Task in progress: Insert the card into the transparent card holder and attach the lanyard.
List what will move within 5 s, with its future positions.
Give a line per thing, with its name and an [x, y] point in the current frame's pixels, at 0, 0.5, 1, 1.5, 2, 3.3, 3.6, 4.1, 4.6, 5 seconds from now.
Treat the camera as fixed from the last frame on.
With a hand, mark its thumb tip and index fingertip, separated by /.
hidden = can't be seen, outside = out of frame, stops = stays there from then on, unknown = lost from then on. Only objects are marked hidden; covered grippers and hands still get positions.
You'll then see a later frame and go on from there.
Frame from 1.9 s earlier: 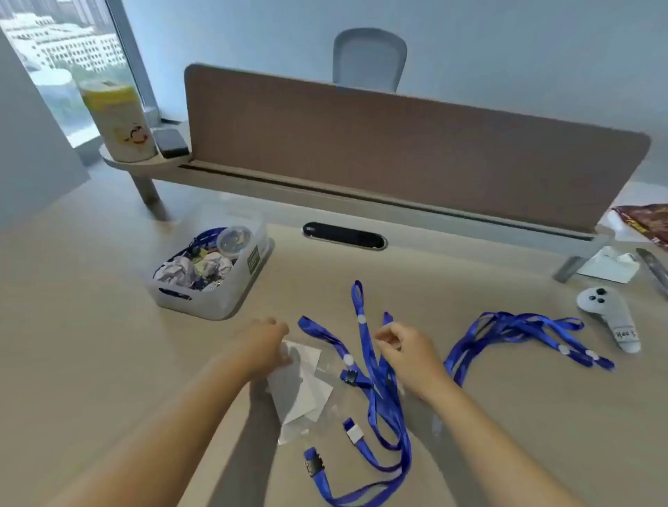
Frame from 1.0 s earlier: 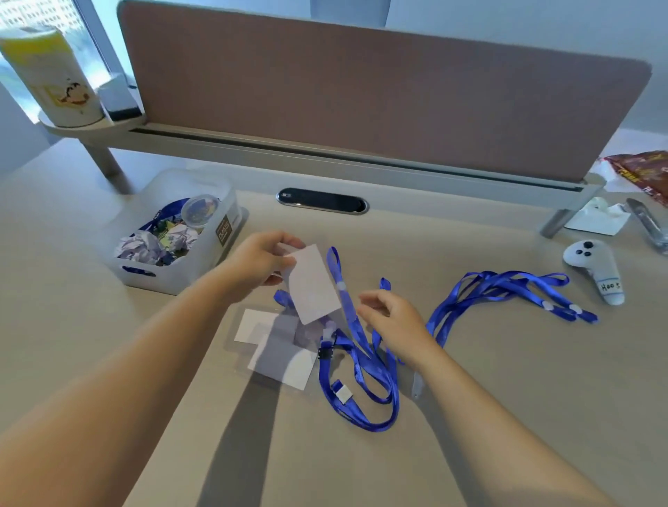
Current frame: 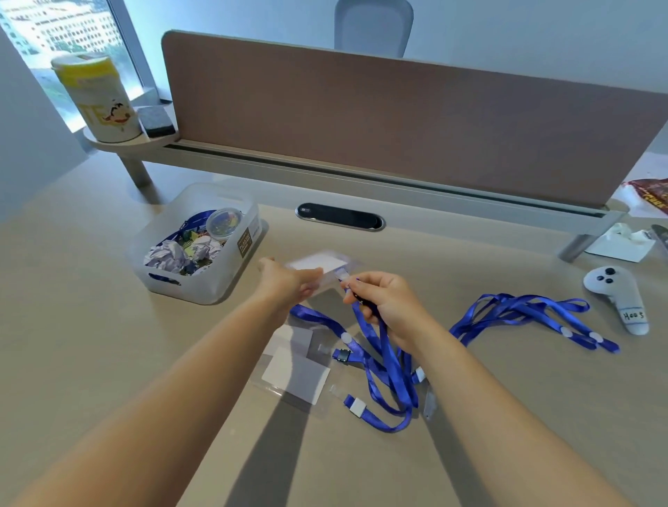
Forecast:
clear card holder with white card: [322, 268] [337, 283] [333, 306] [322, 310] [321, 302] [295, 302] [256, 330] [195, 346] [236, 366] [260, 378]
blue lanyard with black buckle: [384, 350] [389, 348] [382, 342] [373, 338] [364, 339] [302, 301] [269, 346] [211, 476] [293, 451] [311, 424]
left hand: [312, 268]/[284, 261] [342, 262]/[340, 251] [342, 259]/[341, 258] [336, 254]/[333, 255] [322, 251]/[324, 260] [293, 270]/[294, 281] [273, 282]/[280, 295] [201, 321]/[220, 298] [224, 348]/[243, 332] [264, 356]/[274, 335]
right hand: [346, 281]/[341, 287] [350, 271]/[343, 276] [343, 270]/[334, 278] [333, 265]/[324, 283] [330, 258]/[329, 270] [294, 267]/[291, 280] [283, 276]/[275, 294] [238, 334]/[227, 359] [321, 343]/[316, 337] [306, 385]/[329, 404]

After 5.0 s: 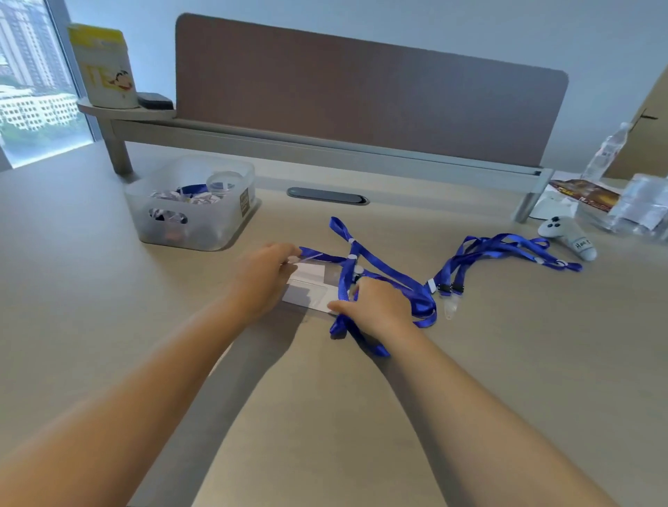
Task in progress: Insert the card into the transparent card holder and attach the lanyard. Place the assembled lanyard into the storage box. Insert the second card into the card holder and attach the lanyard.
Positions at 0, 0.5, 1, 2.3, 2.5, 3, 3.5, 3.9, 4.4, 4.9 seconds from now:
clear card holder with white card: [296, 261] [269, 245] [157, 225] [98, 227] [90, 225] [109, 225] [123, 220] [229, 250] [355, 280] [366, 286]
blue lanyard with black buckle: [350, 308] [345, 287] [252, 172] [158, 175] [158, 186] [215, 172] [190, 186] stops
left hand: [293, 252]/[299, 239] [258, 233]/[262, 229] [149, 178]/[159, 185] [76, 177]/[89, 182] [71, 182]/[75, 181] [90, 179]/[99, 181] [103, 165]/[112, 169] [219, 190]/[223, 195] [359, 226]/[364, 238] [370, 234]/[378, 246]
right hand: [330, 299]/[358, 307] [345, 263]/[348, 262] [261, 143]/[254, 143] [165, 165]/[168, 149] [152, 171]/[171, 175] [220, 145]/[230, 153] [206, 163]/[208, 140] [316, 217]/[314, 212] [460, 295]/[437, 283] [446, 296]/[440, 294]

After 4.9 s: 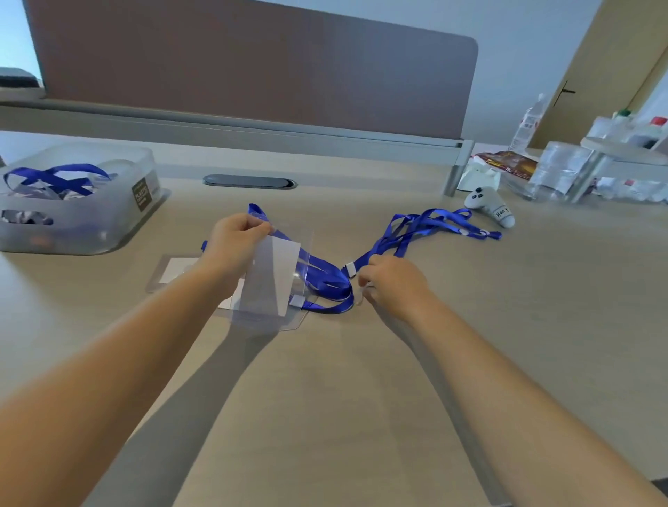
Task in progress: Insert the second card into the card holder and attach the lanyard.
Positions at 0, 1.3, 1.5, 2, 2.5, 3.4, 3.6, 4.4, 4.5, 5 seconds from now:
clear card holder with white card: [269, 277] [269, 228] [264, 227] [265, 202] [258, 207] [247, 242] [242, 239] [260, 231] stops
blue lanyard with white buckle: [417, 226] [398, 229] [326, 244] [304, 250] [299, 249] [301, 254] [298, 257] [315, 262] [315, 263] [305, 259]
left hand: [270, 218]/[278, 232] [250, 191]/[250, 192] [255, 181]/[264, 177] [255, 185]/[265, 171] [247, 180]/[264, 165] [255, 194]/[259, 178] [252, 185]/[259, 187] [251, 183]/[255, 191] [251, 183]/[256, 194] [246, 184]/[249, 190]
right hand: [364, 277]/[360, 276] [303, 176]/[299, 197] [291, 190]/[291, 197] [277, 191]/[276, 198] [273, 191]/[261, 197] [261, 196]/[250, 206] [256, 198]/[244, 210] [251, 185]/[245, 201] [253, 188]/[245, 202] [247, 187]/[236, 206]

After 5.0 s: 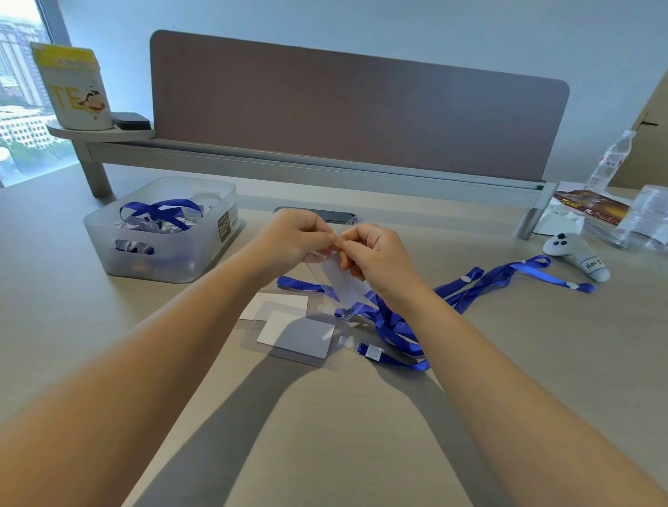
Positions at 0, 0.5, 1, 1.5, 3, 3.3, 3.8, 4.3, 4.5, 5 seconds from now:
clear card holder with white card: [345, 278] [311, 244] [266, 180] [217, 210] [271, 232] stops
blue lanyard with black buckle: [357, 309] [357, 309] [357, 309] [357, 309] [357, 309] [357, 309] [331, 295] [344, 284] [327, 275] [322, 272]
blue lanyard with white buckle: [389, 312] [363, 282] [381, 210] [409, 230] [396, 233] [396, 229] [395, 241] stops
left hand: [336, 231]/[339, 238] [304, 212]/[318, 202] [251, 176]/[265, 164] [266, 213]/[277, 198] [297, 238]/[300, 240] [292, 243]/[294, 239] [282, 283]/[278, 273] [266, 311]/[256, 303] [262, 315]/[257, 303] [283, 305]/[275, 287]
right hand: [337, 234]/[326, 253] [323, 215]/[318, 228] [395, 222]/[392, 228] [429, 244]/[424, 252] [397, 247]/[392, 249] [375, 241]/[373, 243] [330, 296]/[332, 292] [342, 277]/[345, 273] [319, 306]/[319, 299] [312, 306]/[309, 302]

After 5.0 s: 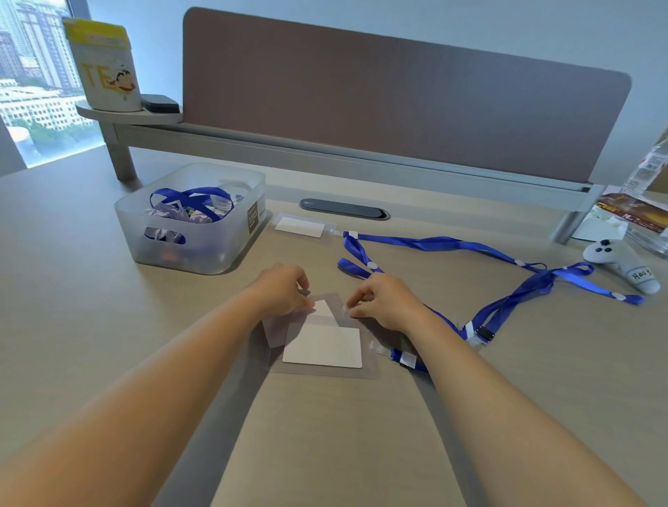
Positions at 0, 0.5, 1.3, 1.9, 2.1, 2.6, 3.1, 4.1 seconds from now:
clear card holder with white card: [305, 317] [329, 248] [340, 266] [328, 278] [329, 283] [320, 274] [325, 263] [327, 216]
blue lanyard with black buckle: [360, 272] [395, 313] [388, 308] [377, 311] [377, 310] [368, 304] [353, 298] [400, 290]
left hand: [315, 304]/[306, 284] [341, 250]/[340, 238] [337, 219]/[334, 218] [315, 245]/[319, 228] [325, 225]/[326, 222] [332, 200]/[328, 201] [319, 199]/[327, 206] [312, 225]/[321, 221]
right hand: [346, 306]/[341, 301] [351, 252]/[348, 248] [341, 218]/[359, 214] [339, 220]/[335, 216] [335, 228]/[324, 236] [334, 213]/[325, 226] [333, 211]/[327, 217] [354, 239]/[354, 244]

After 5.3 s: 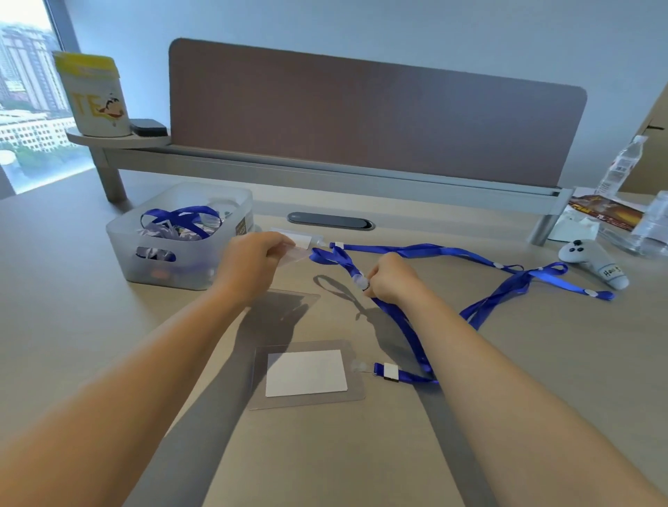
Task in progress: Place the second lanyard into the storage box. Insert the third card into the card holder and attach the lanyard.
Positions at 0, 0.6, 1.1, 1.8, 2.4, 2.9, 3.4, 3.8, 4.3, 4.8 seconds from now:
clear card holder with white card: [289, 251] [140, 220] [84, 213] [68, 219] [281, 255] [382, 293] [384, 276] [396, 273] [387, 271] [383, 261]
blue lanyard with black buckle: [357, 277] [266, 197] [192, 187] [170, 212] stops
blue lanyard with white buckle: [509, 287] [509, 287] [509, 287] [509, 287] [509, 287] [519, 294] [539, 291] [530, 306] [452, 313] [447, 312]
left hand: [281, 241]/[288, 235] [125, 181]/[132, 175] [74, 158]/[76, 152] [51, 158]/[60, 153] [280, 211]/[291, 205] [372, 266]/[389, 259] [379, 246]/[388, 240] [373, 240]/[385, 239] [378, 234]/[381, 230] [369, 228]/[373, 222]
right hand: [352, 277]/[366, 286] [263, 174]/[259, 175] [191, 169]/[193, 175] [188, 204]/[188, 186] [370, 266]/[366, 269] [459, 341]/[443, 315] [473, 269]/[458, 267] [443, 250]/[435, 251] [404, 246]/[397, 253] [398, 245]/[394, 256]

